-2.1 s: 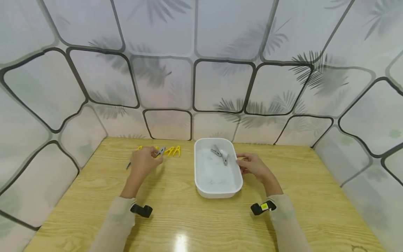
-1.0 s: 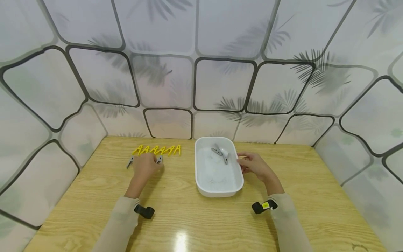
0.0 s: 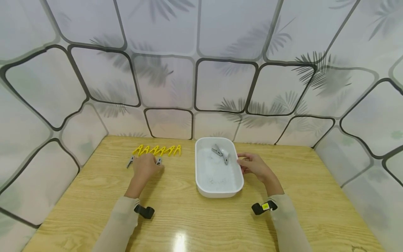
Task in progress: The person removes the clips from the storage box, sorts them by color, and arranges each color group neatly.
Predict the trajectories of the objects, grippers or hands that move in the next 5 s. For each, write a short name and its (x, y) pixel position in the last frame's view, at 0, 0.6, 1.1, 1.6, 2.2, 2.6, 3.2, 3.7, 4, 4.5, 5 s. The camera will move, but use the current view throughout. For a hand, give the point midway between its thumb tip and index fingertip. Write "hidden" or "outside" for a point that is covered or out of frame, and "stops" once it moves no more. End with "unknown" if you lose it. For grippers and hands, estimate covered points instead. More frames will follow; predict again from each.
left hand: (157, 167) (157, 167) (158, 166) (159, 159) (166, 145) (187, 133) (214, 146) (217, 149) (216, 148) (214, 149) (214, 152)

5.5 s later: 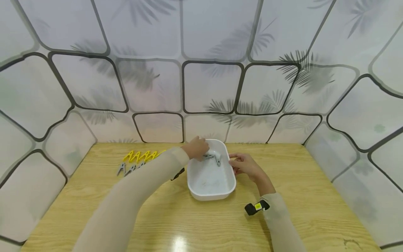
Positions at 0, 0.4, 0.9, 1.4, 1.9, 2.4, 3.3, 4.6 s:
gray clothespin: (209, 155) (209, 155) (209, 156) (210, 154) (209, 148) (196, 132) (162, 143) (161, 158)
left hand: (203, 155) (203, 157) (207, 152) (207, 149) (206, 145) (192, 134) (162, 147) (160, 161)

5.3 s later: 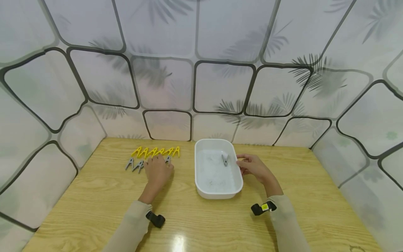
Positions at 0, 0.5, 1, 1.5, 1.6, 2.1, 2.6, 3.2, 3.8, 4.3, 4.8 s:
left hand: (166, 162) (165, 164) (165, 165) (164, 166) (164, 165) (164, 164) (165, 163) (167, 159) (182, 148) (209, 136) (226, 146)

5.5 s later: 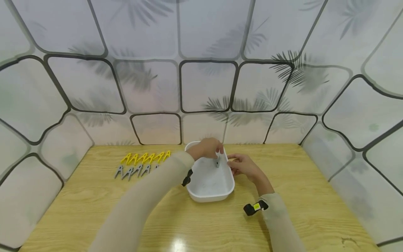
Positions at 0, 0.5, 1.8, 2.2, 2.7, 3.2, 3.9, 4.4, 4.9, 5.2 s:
gray clothespin: (217, 162) (217, 162) (217, 162) (216, 162) (217, 162) (217, 163) (215, 153) (205, 139) (185, 131) (174, 138)
left hand: (220, 155) (218, 157) (213, 158) (213, 159) (214, 158) (212, 159) (210, 153) (201, 141) (182, 136) (173, 142)

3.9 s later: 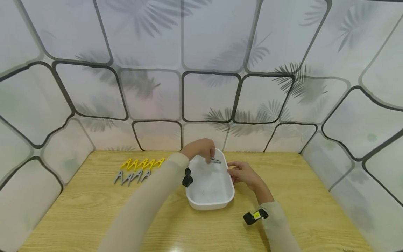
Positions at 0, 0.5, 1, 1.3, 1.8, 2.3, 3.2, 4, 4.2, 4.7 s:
gray clothespin: (215, 161) (205, 147) (185, 138) (174, 144) (166, 158) (166, 166) (167, 169) (166, 172) stops
left hand: (210, 161) (201, 148) (182, 142) (173, 148) (165, 165) (164, 171) (166, 175) stops

